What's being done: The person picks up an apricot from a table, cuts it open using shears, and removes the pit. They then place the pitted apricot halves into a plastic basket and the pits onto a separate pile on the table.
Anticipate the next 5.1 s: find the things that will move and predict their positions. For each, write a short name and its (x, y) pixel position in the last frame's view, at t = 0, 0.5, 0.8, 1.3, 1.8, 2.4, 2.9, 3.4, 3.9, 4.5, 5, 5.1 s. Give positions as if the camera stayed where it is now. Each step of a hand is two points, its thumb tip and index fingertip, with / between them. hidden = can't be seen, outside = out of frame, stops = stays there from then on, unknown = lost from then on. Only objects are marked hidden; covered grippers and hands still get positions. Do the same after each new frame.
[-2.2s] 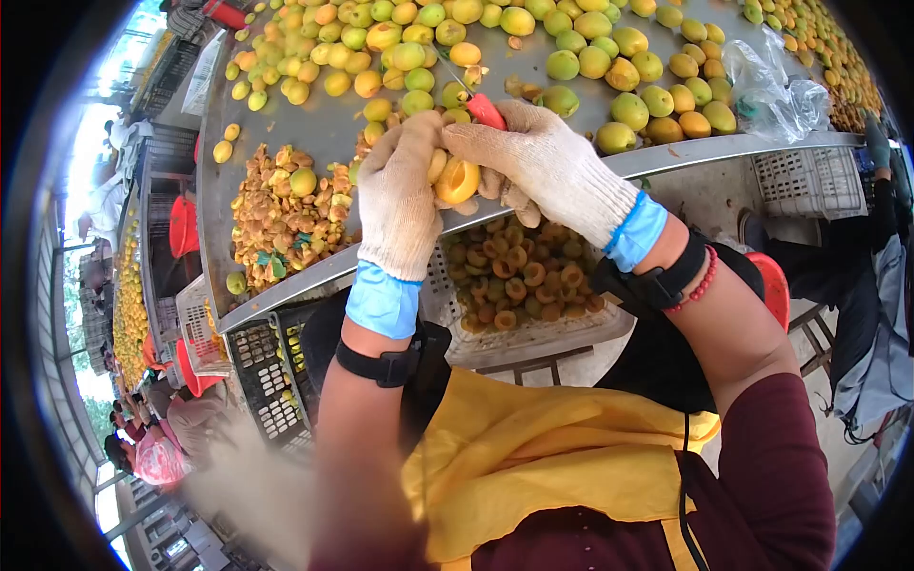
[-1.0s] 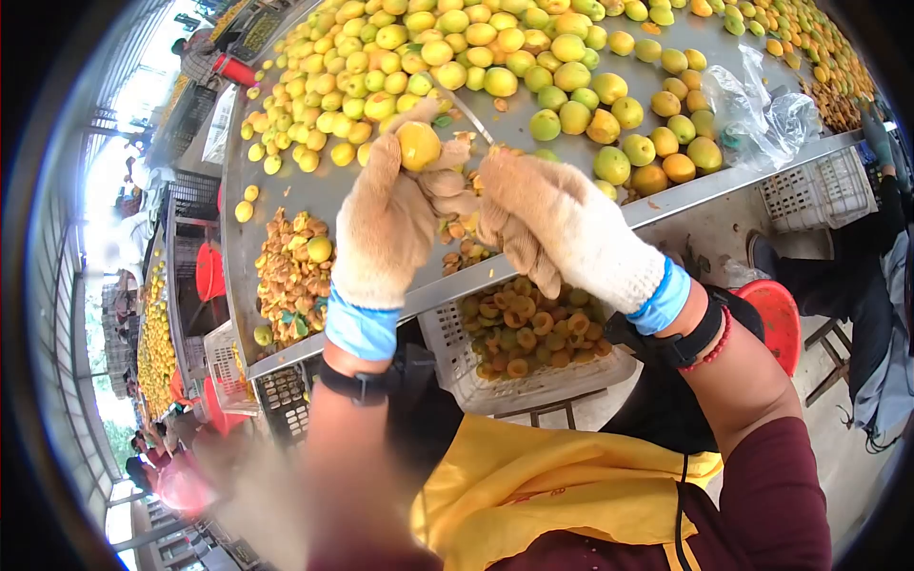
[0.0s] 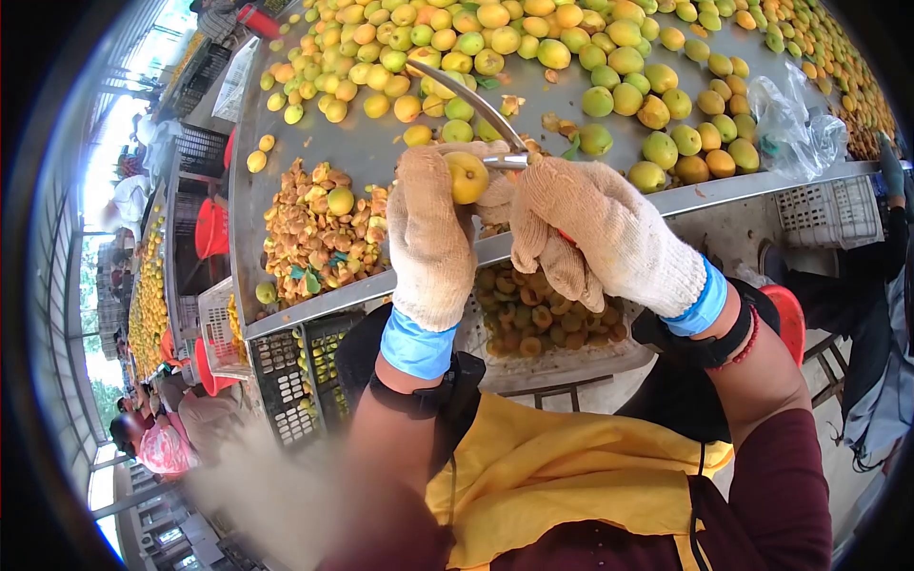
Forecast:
red-handled curved pitting knife: (526, 158) (511, 179) (490, 183) (518, 156) (513, 191) (494, 189) (462, 200) (475, 210) (486, 192) (528, 122) (494, 135) (489, 139)
yellow-orange apricot: (463, 177) (468, 181) (468, 172) (466, 158) (441, 155) (431, 151) (399, 155) (430, 169) (445, 158) (510, 182) (487, 184) (486, 185)
left hand: (401, 149)/(476, 138) (411, 151)/(483, 156) (436, 160)/(465, 152) (475, 162)/(481, 146) (391, 148)/(456, 114) (434, 151)/(438, 116) (388, 144)/(423, 131) (393, 150)/(441, 141) (396, 143)/(457, 111) (510, 199)/(500, 154) (484, 184)/(470, 156) (480, 181)/(468, 155)
right hand: (532, 167)/(538, 252) (511, 190)/(527, 263) (481, 195)/(500, 257) (511, 190)/(525, 199) (510, 207)/(494, 220) (478, 219)/(489, 171) (448, 225)/(475, 234) (461, 228)/(477, 219) (476, 205)/(488, 232) (510, 142)/(505, 150) (480, 157)/(483, 160) (476, 157)/(480, 161)

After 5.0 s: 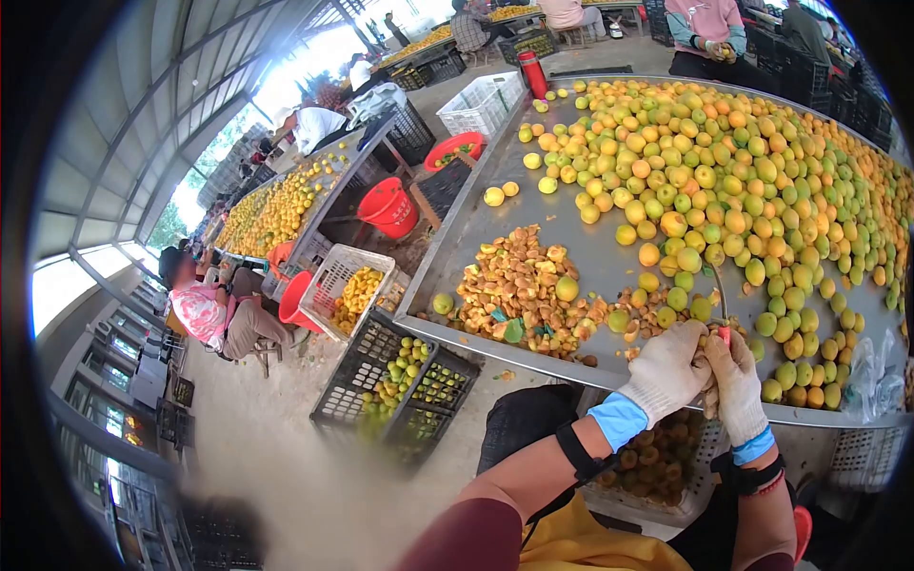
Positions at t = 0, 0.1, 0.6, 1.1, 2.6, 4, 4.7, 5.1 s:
red-handled curved pitting knife: (724, 328) (721, 329) (731, 324) (741, 332) (760, 361) (736, 376) (737, 374) (724, 378)
green apricot: hidden hidden hidden hidden (743, 329) (731, 342) (724, 345) (721, 349)
left hand: (701, 353)/(700, 330) (700, 351)/(699, 329) (711, 349)/(717, 318) (713, 350)/(715, 306) (743, 351)/(750, 299) (733, 356)/(739, 323) (730, 341)/(735, 327) (721, 332)/(735, 332)
right hand: (714, 339)/(706, 338) (713, 338)/(705, 337) (724, 333)/(712, 337) (735, 335)/(720, 350) (768, 370)/(737, 392) (736, 386)/(713, 408) (745, 377)/(716, 425) (728, 384)/(699, 422)

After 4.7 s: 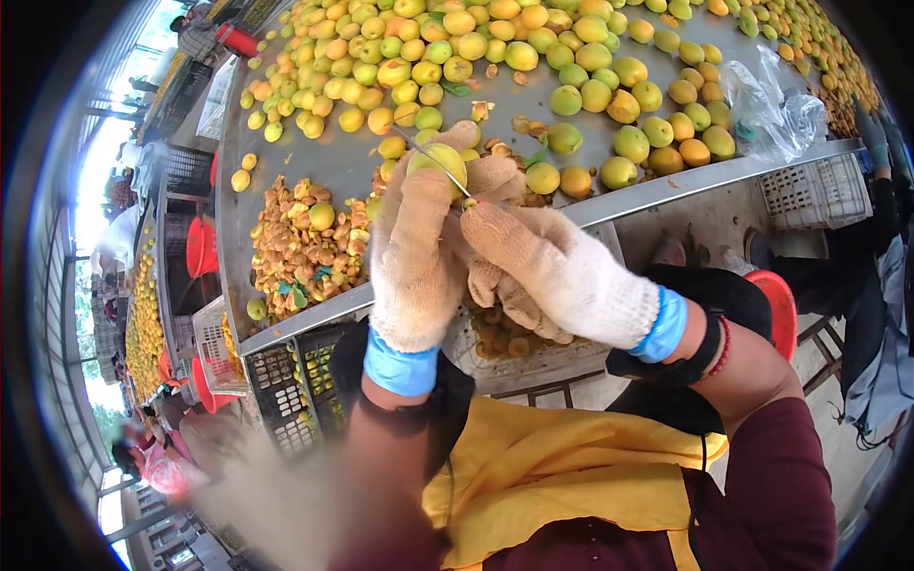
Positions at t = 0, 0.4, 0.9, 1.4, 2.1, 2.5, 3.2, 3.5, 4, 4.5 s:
red-handled curved pitting knife: (470, 201) (473, 213) (476, 222) (479, 205) (491, 202) (486, 194) (476, 198) (459, 189) (471, 196) (486, 190)
green apricot: (437, 171) (447, 177) (436, 181) (447, 170) (463, 179) (438, 173) (427, 169) (420, 162) (433, 165) (443, 162)
left hand: (417, 167)/(460, 134) (415, 161)/(468, 139) (411, 163)/(473, 159) (427, 159)/(462, 154) (454, 164)/(470, 161) (437, 164)/(462, 168) (418, 149)/(438, 150) (378, 151)/(446, 131) (402, 146)/(447, 143) (453, 162)/(454, 131)
right hand: (479, 198)/(498, 287) (476, 219)/(483, 288) (472, 232)/(495, 280) (484, 219)/(514, 283) (474, 219)/(479, 196) (467, 222)/(481, 241) (467, 222)/(480, 220) (445, 211)/(455, 213) (462, 214)/(465, 201) (471, 210)/(484, 195)

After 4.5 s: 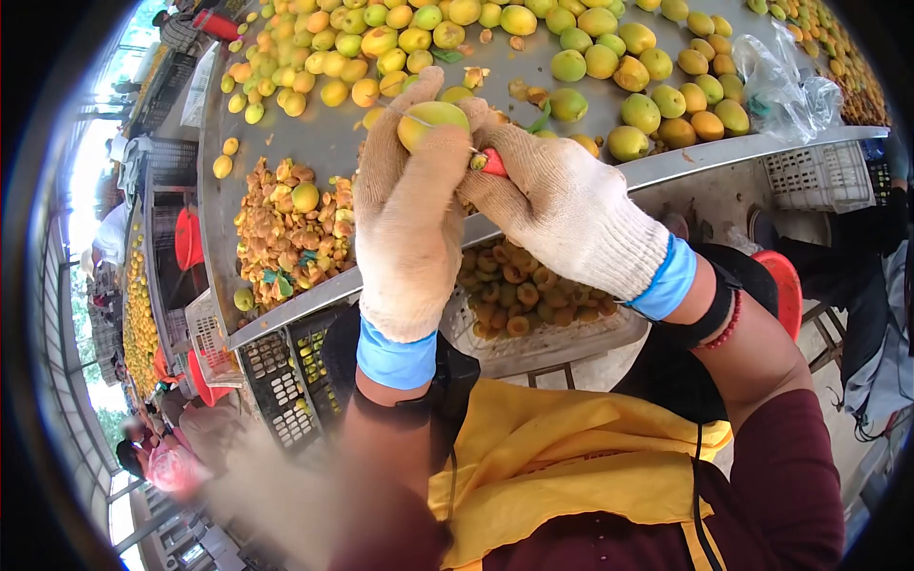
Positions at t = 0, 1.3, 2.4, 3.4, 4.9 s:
red-handled curved pitting knife: (484, 160) (480, 177) (569, 73) (582, 127) hidden
green apricot: (433, 128) (431, 138) (442, 122) (459, 165) (497, 180)
left hand: (445, 127)/(445, 93) (415, 130)/(440, 96) (426, 118)/(455, 91) (419, 125)/(483, 122) (450, 111)/(496, 107)
right hand: (467, 183)/(482, 166) (459, 197)/(477, 170) (506, 139)/(512, 140) outside/(533, 21) (395, 45)/(380, 63)

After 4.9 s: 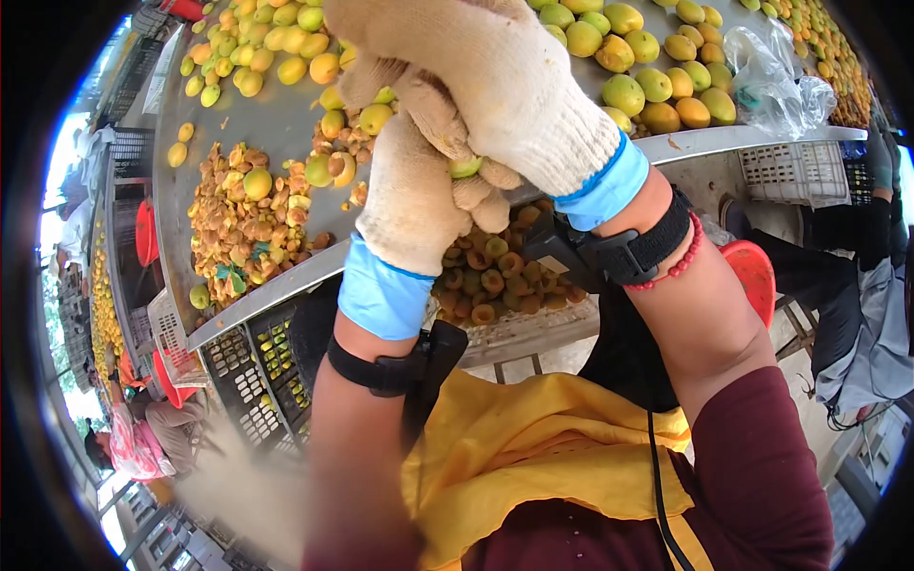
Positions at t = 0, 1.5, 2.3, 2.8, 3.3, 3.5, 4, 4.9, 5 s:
red-handled curved pitting knife: hidden (631, 7) (584, 19) (523, 56) (443, 99) (433, 88) (448, 133) (427, 113) (433, 115)
yellow-green apricot: (421, 74) (421, 74) (433, 24) (447, 51) (390, 89) (396, 97) (357, 94) (381, 61) (378, 62)
left hand: (414, 84)/(467, 80) (296, 128)/(306, 111) outside (382, 25)/(455, 29) (390, 89)/(393, 46) (398, 84)/(394, 59) (253, 79)/(396, 54) (345, 46)/(422, 33) (328, 57)/(419, 39)
right hand: (353, 0)/(335, 24) outside (598, 20)/(537, 117) (514, 61)/(488, 149) (416, 107)/(413, 135) (454, 69)/(445, 193) (423, 149)/(428, 172) (412, 141)/(422, 185) (412, 142)/(432, 177)

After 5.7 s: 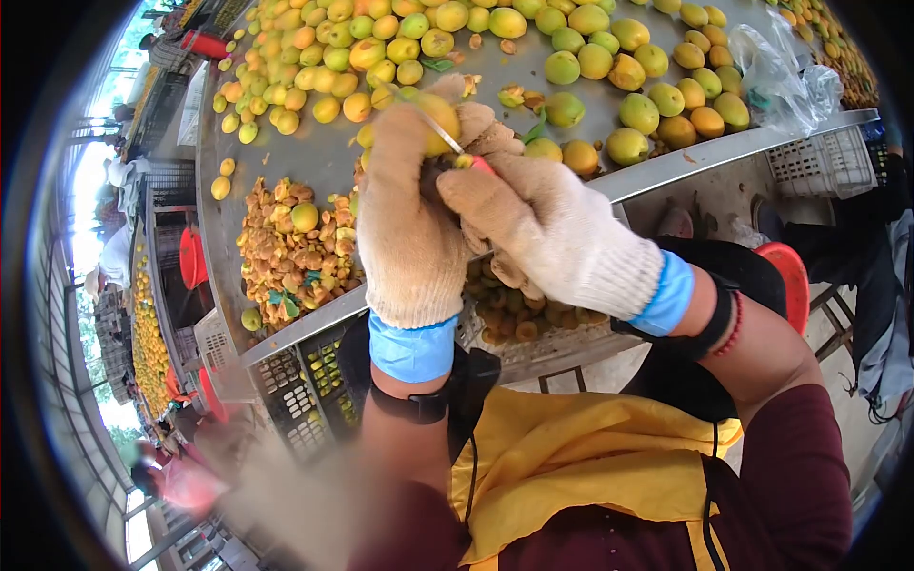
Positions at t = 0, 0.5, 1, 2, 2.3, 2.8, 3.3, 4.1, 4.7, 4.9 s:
red-handled curved pitting knife: (468, 161) (473, 193) (463, 165) (453, 161) (463, 162) (523, 102) (558, 148) (535, 76) (674, 76) (712, 84)
yellow-green apricot: (430, 124) (417, 152) (419, 131) (413, 130) (403, 131) (422, 171) (513, 194) (482, 186) (461, 181) (433, 137)
left hand: (381, 115)/(448, 92) (370, 122)/(442, 106) (359, 116)/(450, 97) (357, 124)/(447, 93) (338, 124)/(420, 84) (392, 143)/(450, 115) (458, 140)/(520, 145) (450, 138)/(442, 103) (450, 161)/(482, 136) (445, 125)/(469, 110)
right hand: (447, 191)/(470, 226) (455, 220)/(485, 258) (449, 191)/(472, 208) (442, 189)/(455, 191) (447, 190)/(467, 227) (501, 173)/(501, 169) outside/(534, 22) outside/(500, 19) outside/(621, 39) (712, 4)/(676, 43)

